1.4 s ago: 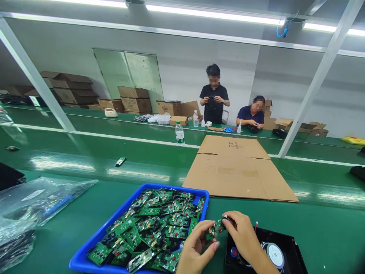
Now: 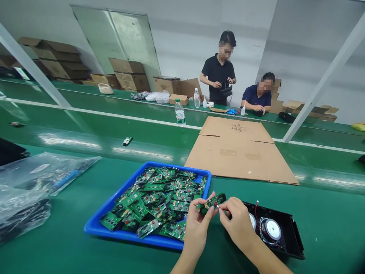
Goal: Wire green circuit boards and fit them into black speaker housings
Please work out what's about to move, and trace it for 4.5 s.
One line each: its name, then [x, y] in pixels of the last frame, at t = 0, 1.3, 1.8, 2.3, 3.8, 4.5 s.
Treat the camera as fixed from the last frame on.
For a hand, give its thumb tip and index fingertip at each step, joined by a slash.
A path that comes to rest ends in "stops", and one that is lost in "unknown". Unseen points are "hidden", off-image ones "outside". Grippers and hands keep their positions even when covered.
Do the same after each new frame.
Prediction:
green circuit board: [213, 203] [214, 207] [219, 202] [222, 233] [246, 220] [249, 220]
left hand: [214, 206]/[205, 205] [212, 213]/[212, 203] [215, 213]/[215, 207] [228, 242]/[226, 222] [252, 225]/[250, 214] [255, 225]/[254, 217]
right hand: [223, 207]/[221, 215] [220, 210]/[219, 218] [224, 208]/[221, 216] [276, 204]/[269, 204] [261, 217]/[258, 219] [261, 221]/[256, 225]

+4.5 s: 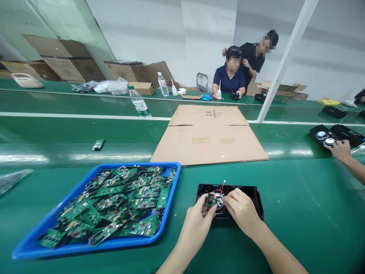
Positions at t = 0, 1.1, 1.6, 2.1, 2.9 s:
left hand: [217, 205]/[219, 196] [216, 207]/[223, 197] [218, 209]/[227, 197] [213, 207]/[219, 200] [215, 199]/[214, 203]
right hand: [225, 199]/[222, 203] [224, 200]/[223, 206] [221, 204]/[219, 199] [218, 205]/[218, 192] [224, 200]/[222, 206]

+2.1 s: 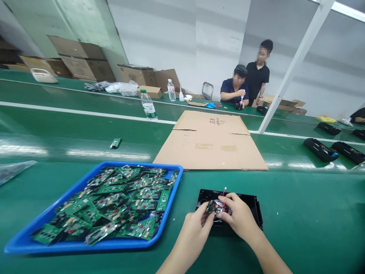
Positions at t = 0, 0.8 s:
left hand: [214, 213]/[220, 207] [216, 205]/[215, 209]
right hand: [218, 212]/[218, 199] [225, 207]/[222, 213]

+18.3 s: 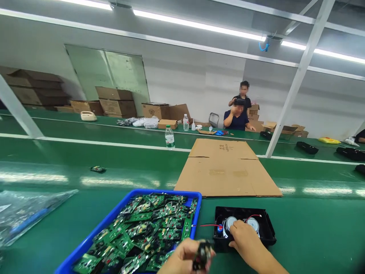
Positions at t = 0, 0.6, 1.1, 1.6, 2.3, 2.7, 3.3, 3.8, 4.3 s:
green circuit board: [202, 255] [179, 224] [182, 233] [191, 230] [193, 224] [194, 226] [207, 258] [230, 223] [230, 212]
left hand: [197, 271]/[203, 266] [179, 224]/[184, 218] [192, 229]/[185, 226] [187, 229]/[191, 219] [192, 233]/[195, 215] [192, 235]/[195, 216] [214, 251]/[213, 251] [240, 228]/[234, 218] [234, 219]/[234, 209]
right hand: [233, 245]/[232, 236] [203, 219]/[198, 221] [197, 226]/[194, 233] [198, 225]/[196, 233] [199, 232]/[194, 229] [199, 232]/[193, 232] [263, 224]/[243, 227] [244, 222]/[242, 226] [240, 217]/[238, 216]

